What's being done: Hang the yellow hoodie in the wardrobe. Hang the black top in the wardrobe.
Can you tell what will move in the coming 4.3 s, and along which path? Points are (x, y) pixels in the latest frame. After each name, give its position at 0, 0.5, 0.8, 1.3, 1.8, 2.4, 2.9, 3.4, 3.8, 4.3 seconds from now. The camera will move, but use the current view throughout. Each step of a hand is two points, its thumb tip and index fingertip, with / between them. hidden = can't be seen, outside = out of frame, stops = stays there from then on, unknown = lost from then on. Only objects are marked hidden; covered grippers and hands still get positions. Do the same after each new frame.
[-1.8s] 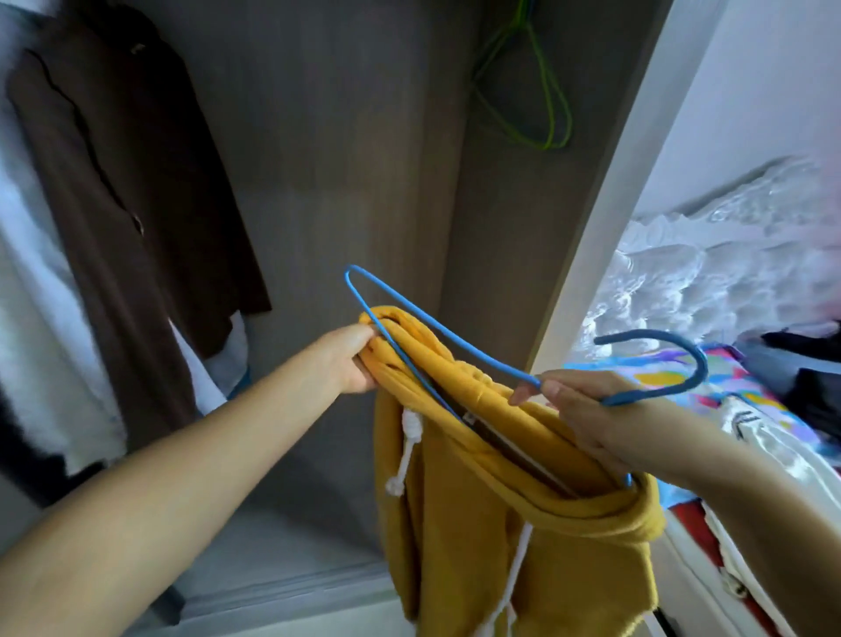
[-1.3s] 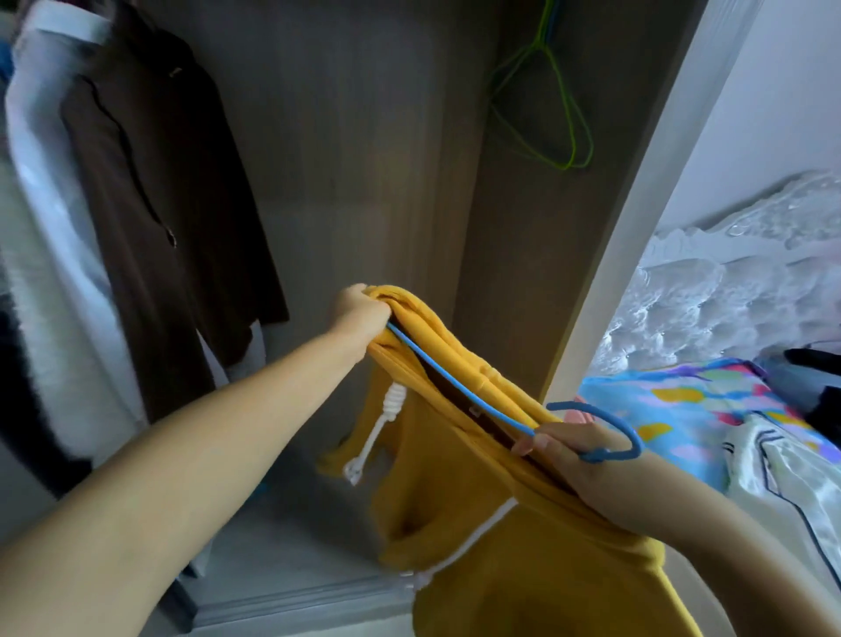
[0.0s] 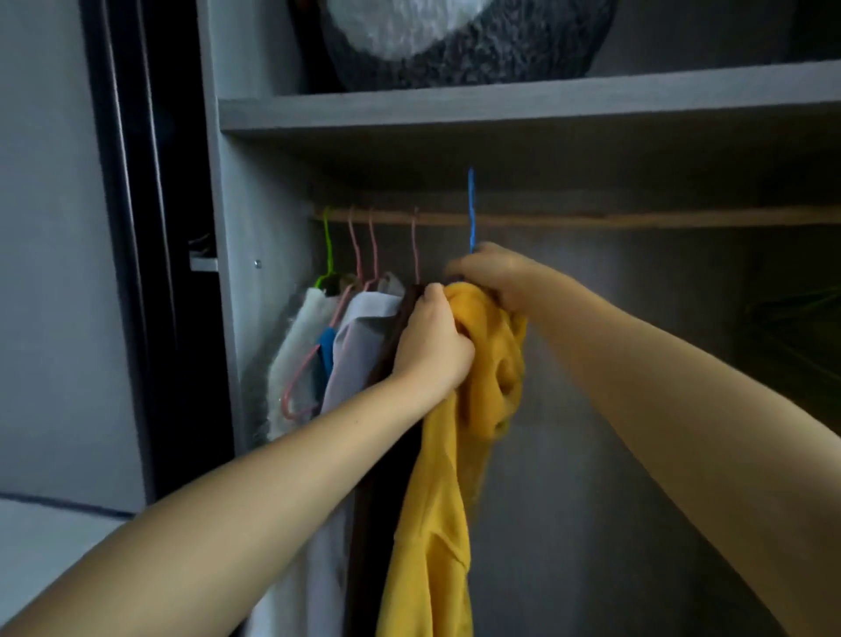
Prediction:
yellow hoodie: (453, 453) (446, 477) (458, 522) (422, 447) stops
blue hanger: (472, 250) (454, 263) (455, 280) stops
left hand: (453, 326)/(447, 295) (445, 346)/(439, 299) (497, 352)/(495, 316) outside unknown
right hand: (445, 272)/(451, 275) (444, 284)/(452, 281) (531, 338)/(541, 307) outside unknown

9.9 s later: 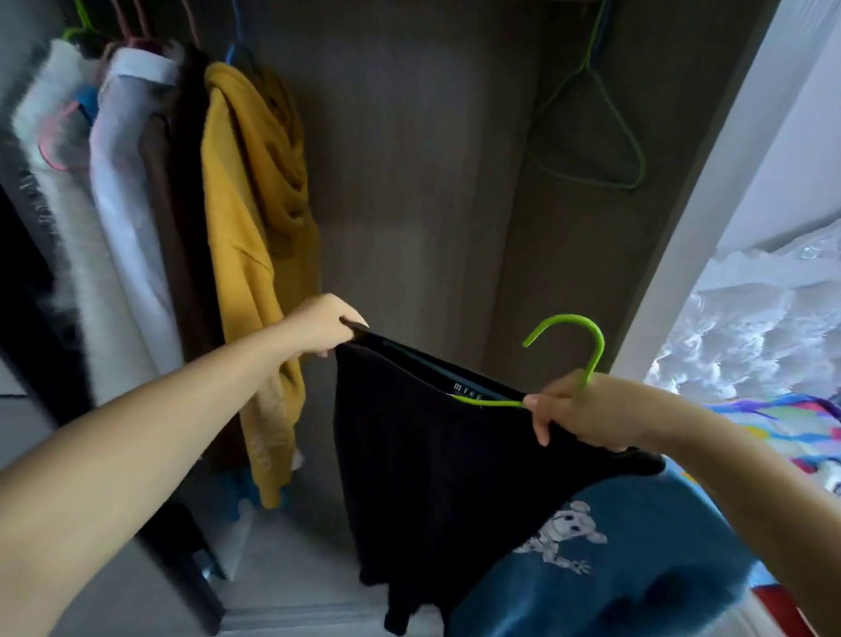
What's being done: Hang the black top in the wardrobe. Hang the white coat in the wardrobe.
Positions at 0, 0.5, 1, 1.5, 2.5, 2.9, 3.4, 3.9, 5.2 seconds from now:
black and teal top: (493, 506) (455, 477) (393, 317) (326, 232) (292, 262) stops
lime green hanger: (545, 401) (519, 309) (387, 158) (275, 2) (275, 55) stops
left hand: (339, 332)/(370, 336) (407, 325)/(406, 288) (428, 268)/(414, 233) (267, 78)/(259, 72) (522, 317)/(524, 313) outside outside outside outside
right hand: (521, 394)/(546, 440) (482, 307)/(472, 316) (356, 143)/(341, 139) (265, 40)/(268, 51) (546, 334)/(535, 335) outside outside outside outside

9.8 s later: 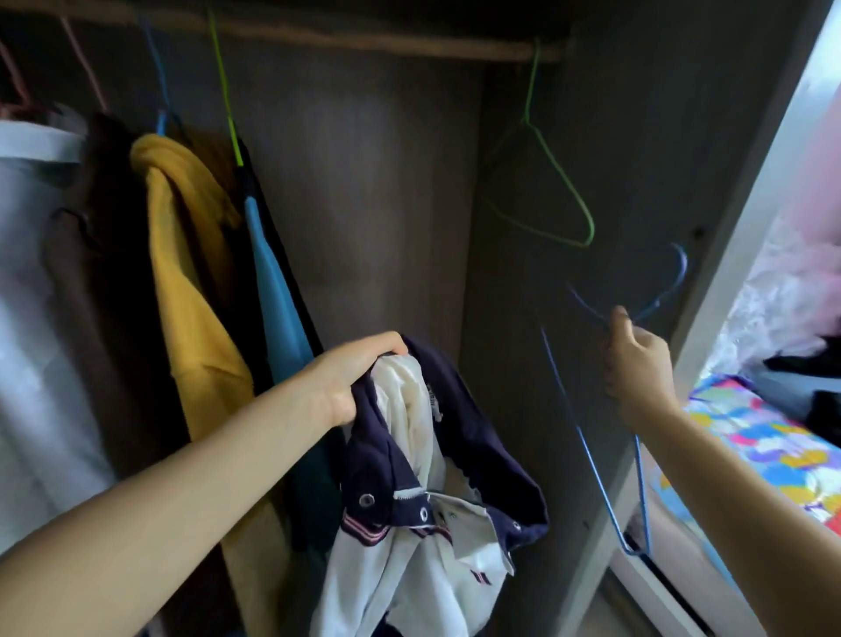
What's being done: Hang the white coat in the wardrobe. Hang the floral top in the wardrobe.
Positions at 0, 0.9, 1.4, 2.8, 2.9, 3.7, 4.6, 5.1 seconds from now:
white coat with navy stripes: (420, 512) (473, 565) (540, 583) (316, 283) (298, 285) (151, 351) hidden hidden
blue hanger: (611, 401) (585, 436) (564, 465) (261, 88) (222, 83) (97, 79) stops
left hand: (411, 359)/(403, 366) (370, 318)/(379, 362) (457, 355)/(442, 353) (179, 153)/(201, 108) (147, 141)/(167, 108) (136, 126)/(163, 99) outside outside

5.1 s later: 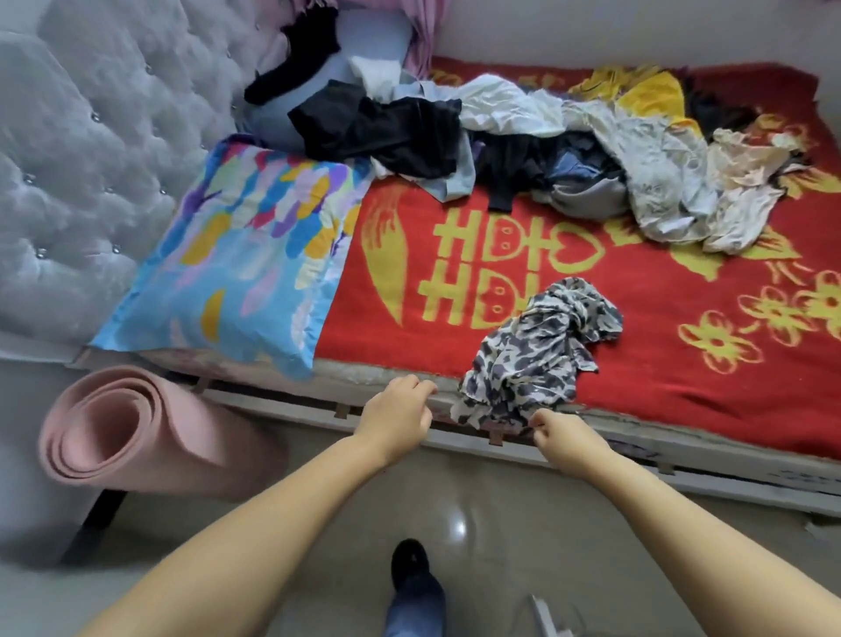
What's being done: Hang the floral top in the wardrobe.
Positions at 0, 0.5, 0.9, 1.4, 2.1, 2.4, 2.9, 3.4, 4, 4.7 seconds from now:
black and white floral top: (536, 355) (536, 355) (551, 347) (530, 327) (381, 327) (205, 464) outside hidden hidden hidden
left hand: (422, 399)/(434, 382) (542, 331)/(542, 321) (556, 334)/(547, 305) (520, 280)/(536, 275) (303, 323)/(327, 302) (24, 359)/(68, 370) unknown
right hand: (539, 425)/(530, 420) (616, 349)/(608, 344) (602, 323)/(610, 321) (561, 286)/(562, 283) (334, 221)/(330, 238) (6, 385)/outside unknown

